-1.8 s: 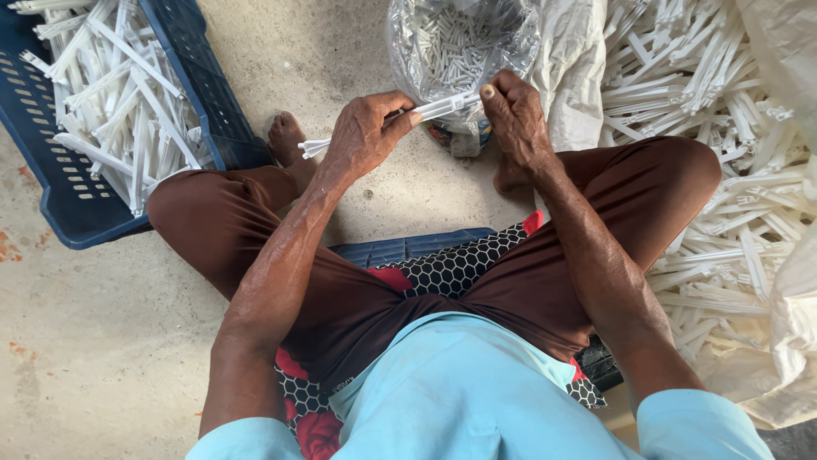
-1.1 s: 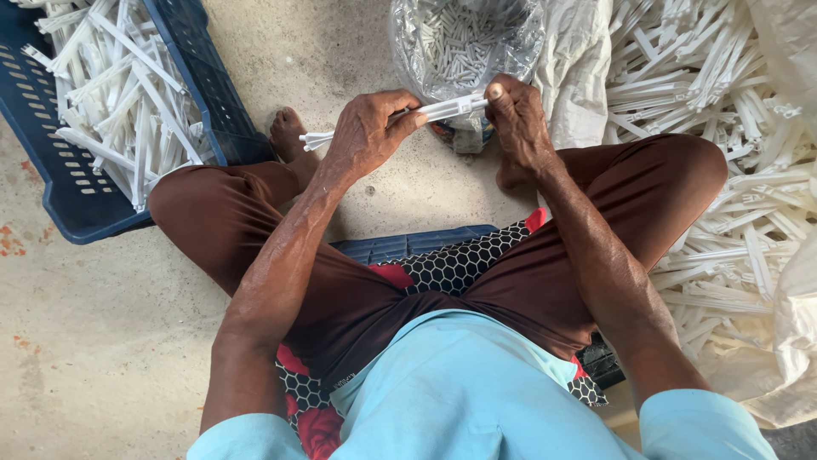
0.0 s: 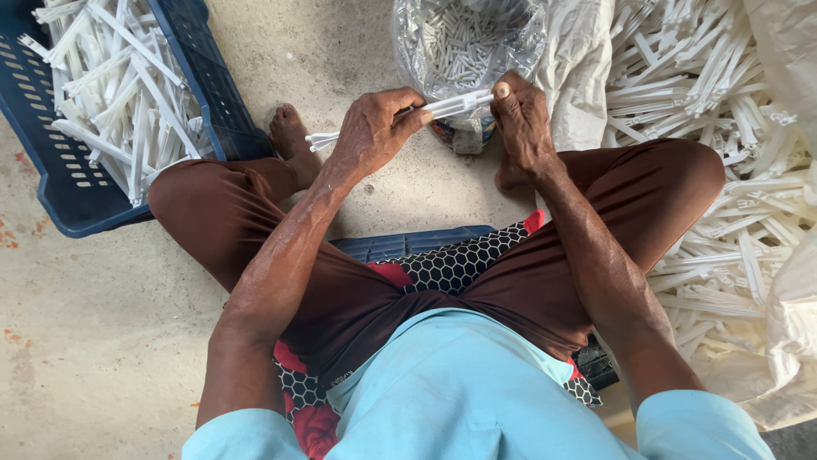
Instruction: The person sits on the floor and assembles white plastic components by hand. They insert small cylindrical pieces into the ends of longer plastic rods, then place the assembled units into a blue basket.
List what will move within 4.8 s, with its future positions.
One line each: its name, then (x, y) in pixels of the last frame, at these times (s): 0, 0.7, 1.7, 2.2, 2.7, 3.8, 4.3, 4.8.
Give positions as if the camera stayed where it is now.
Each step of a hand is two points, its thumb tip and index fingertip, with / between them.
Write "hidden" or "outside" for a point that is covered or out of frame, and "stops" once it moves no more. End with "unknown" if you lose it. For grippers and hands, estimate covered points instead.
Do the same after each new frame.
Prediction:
bunch of white plastic rods: (402, 118) (396, 118) (388, 126) (415, 127) (378, 115) (409, 120) (397, 126) (397, 125)
right hand: (497, 87)/(498, 113) (485, 94)/(494, 114) (495, 101)/(481, 114) (442, 119)/(435, 105) (428, 112)/(434, 93) (497, 113)/(488, 127) (493, 109)/(500, 109) (503, 99)/(499, 126)

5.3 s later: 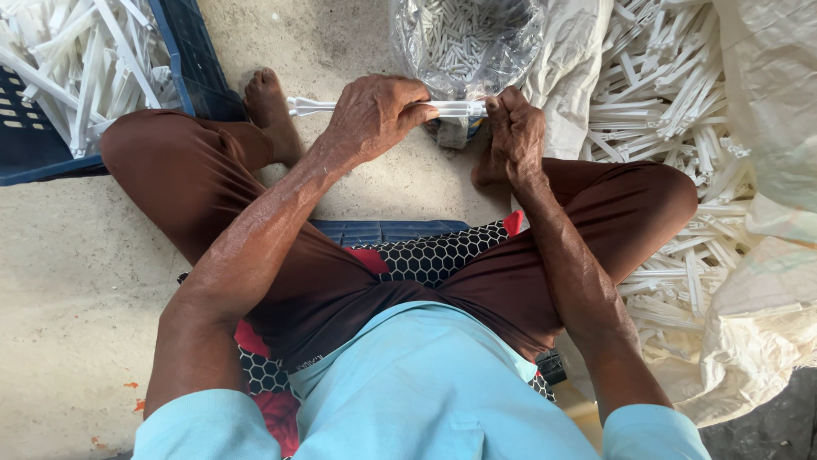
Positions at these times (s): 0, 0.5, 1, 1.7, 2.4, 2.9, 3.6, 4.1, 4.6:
bunch of white plastic rods: (388, 109) (388, 112) (388, 108) (389, 106) (391, 107) (303, 49) hidden hidden hidden
left hand: (433, 118)/(424, 114) (434, 118)/(422, 115) (437, 118)/(424, 112) (437, 114)/(422, 106) (440, 114)/(424, 105) (321, 40)/(311, 37) outside outside outside
right hand: (489, 96)/(495, 115) (489, 106)/(498, 118) (492, 98)/(489, 130) (496, 98)/(494, 126) (497, 86)/(488, 116) (511, 98)/(506, 125) (652, 102)/(631, 94) (595, 233)/(612, 225) (595, 244)/(613, 236)

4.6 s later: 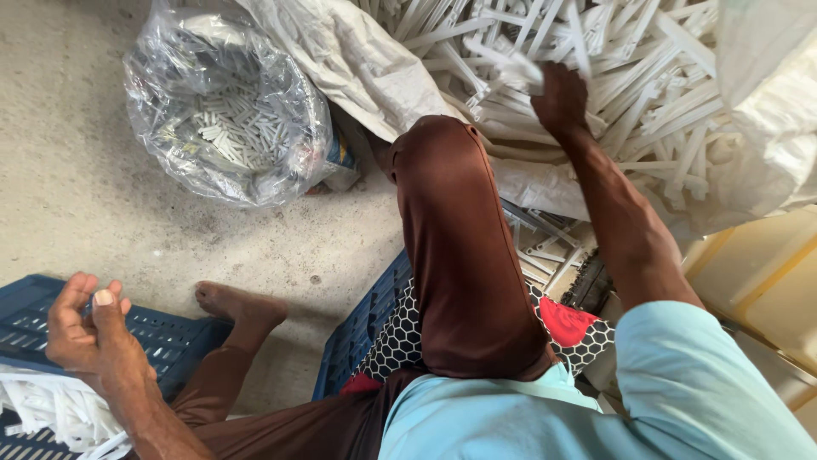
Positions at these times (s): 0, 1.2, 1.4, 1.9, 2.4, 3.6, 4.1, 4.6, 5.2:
bunch of white plastic rods: (526, 72) (174, 266) (125, 315) (49, 364) (33, 341) (130, 313) (177, 296) (182, 282) (205, 270)
handful of small white plastic pins: hidden hidden hidden hidden hidden (260, 127) (269, 170) (268, 174) (276, 189)
left hand: (107, 298)/(89, 284) (217, 285)/(204, 230) (118, 316)/(139, 280) (43, 347)/(30, 334) (38, 330)/(46, 322) (150, 317)/(129, 293) (201, 297)/(200, 272) (216, 280)/(204, 266) (225, 273)/(229, 255)
right hand: (536, 94)/(542, 68) (211, 296)/(191, 260) (214, 322)/(187, 292) (281, 128)/(279, 123) (314, 155)/(307, 156) (229, 110)/(225, 114) (245, 153)/(251, 155) (243, 162)/(249, 159) (244, 171)/(250, 172)

